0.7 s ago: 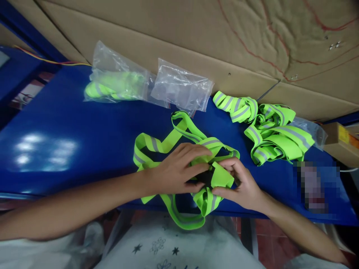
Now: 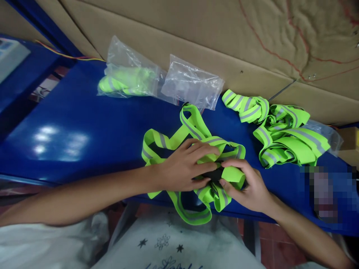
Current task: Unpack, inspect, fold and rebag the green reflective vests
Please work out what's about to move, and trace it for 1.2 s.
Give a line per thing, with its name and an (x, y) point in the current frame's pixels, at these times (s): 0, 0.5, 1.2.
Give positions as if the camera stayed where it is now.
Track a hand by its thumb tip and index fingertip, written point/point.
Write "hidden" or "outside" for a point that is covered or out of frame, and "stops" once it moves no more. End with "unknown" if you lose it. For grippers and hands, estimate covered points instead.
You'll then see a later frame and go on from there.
left hand: (210, 177)/(216, 168) (204, 157)/(208, 150) (201, 158)/(197, 163)
right hand: (222, 180)/(222, 165) (238, 165)/(239, 151) (219, 182)/(219, 162)

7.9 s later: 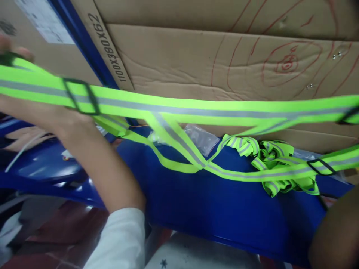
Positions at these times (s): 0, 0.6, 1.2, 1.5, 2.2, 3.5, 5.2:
green reflective strap vest with black buckle: hidden (234, 194) (242, 179) (242, 177) (240, 177) (241, 175) (275, 207)

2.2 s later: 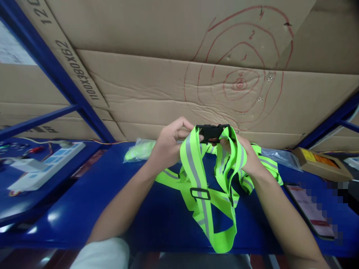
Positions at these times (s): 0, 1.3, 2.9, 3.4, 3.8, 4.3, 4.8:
green reflective strap vest with black buckle: (209, 179) (207, 178) (246, 202) (201, 195) (201, 203) (197, 200) (193, 193)
left hand: (207, 143)/(193, 136) (212, 153)/(213, 148) unknown
right hand: (218, 146)/(215, 143) (224, 156)/(217, 144) (277, 123)/(275, 131) (260, 172)/(267, 182) (267, 187)/(274, 197) (270, 203)/(273, 203) (266, 208)/(259, 205)

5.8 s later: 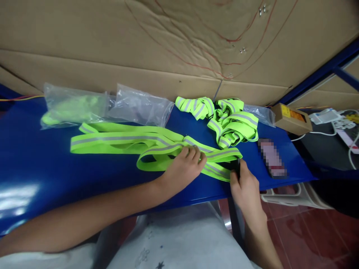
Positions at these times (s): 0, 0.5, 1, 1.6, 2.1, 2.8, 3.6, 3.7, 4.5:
green reflective strap vest with black buckle: (163, 149) (163, 153) (162, 152) (163, 152) (161, 148) (161, 167) (163, 157) (165, 157) (182, 154)
left hand: (196, 160)/(200, 154) (207, 181)/(206, 160) (188, 153)/(193, 153) (208, 187)/(212, 159) (201, 177)/(209, 157) (208, 193)/(210, 169) (199, 166)/(197, 162) (197, 163)/(202, 155) (166, 156)/(163, 156)
right hand: (235, 171)/(235, 159) (237, 169)/(239, 152) (239, 165)/(238, 152) (232, 169)/(229, 158) (241, 162)/(233, 155) (225, 164)/(233, 157) (234, 157)/(235, 150) (234, 157)/(234, 150) (239, 159)/(240, 150)

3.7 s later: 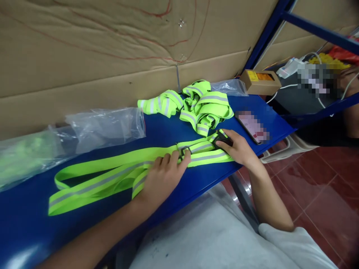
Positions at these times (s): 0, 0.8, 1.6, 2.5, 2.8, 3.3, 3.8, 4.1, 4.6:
green reflective strap vest with black buckle: (146, 170) (162, 159) (164, 167) (163, 164) (166, 165) (158, 160) (162, 164) (160, 171) (151, 183)
left hand: (182, 161)/(184, 152) (142, 171)/(142, 170) (130, 179)/(140, 168) (122, 195)/(133, 179) (201, 214)/(212, 196) (188, 166)/(187, 146) (187, 168)/(192, 155) (184, 170)/(194, 156) (180, 183)/(188, 165)
right hand: (216, 141)/(216, 134) (222, 140)/(222, 131) (222, 141)/(223, 131) (222, 141)/(223, 131) (222, 141)/(224, 131) (223, 142)/(226, 130) (227, 140)/(230, 133) (228, 136)/(232, 127) (217, 147)/(210, 135)

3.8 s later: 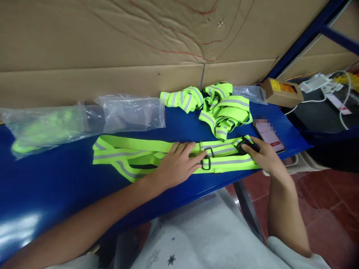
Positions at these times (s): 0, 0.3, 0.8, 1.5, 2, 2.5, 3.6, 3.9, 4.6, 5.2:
green reflective strap vest with black buckle: (174, 157) (172, 163) (162, 172) (161, 171) (164, 168) (162, 169) (178, 166) (180, 171) (181, 170) (186, 166)
left hand: (199, 164)/(205, 153) (196, 166)/(207, 155) (190, 178)/(200, 162) (190, 177)/(200, 162) (191, 175)/(197, 158) (188, 174)/(193, 158) (197, 165)/(189, 156) (207, 147)/(201, 140) (196, 153)/(203, 147) (152, 144)/(155, 151)
right hand: (241, 145)/(243, 138) (243, 141)/(248, 133) (230, 150)/(225, 137) (228, 151)/(240, 143) (220, 161)/(217, 147) (215, 154)/(224, 150) (226, 145)/(228, 138) (226, 147)/(226, 140) (231, 150)/(234, 138) (235, 145)/(235, 139)

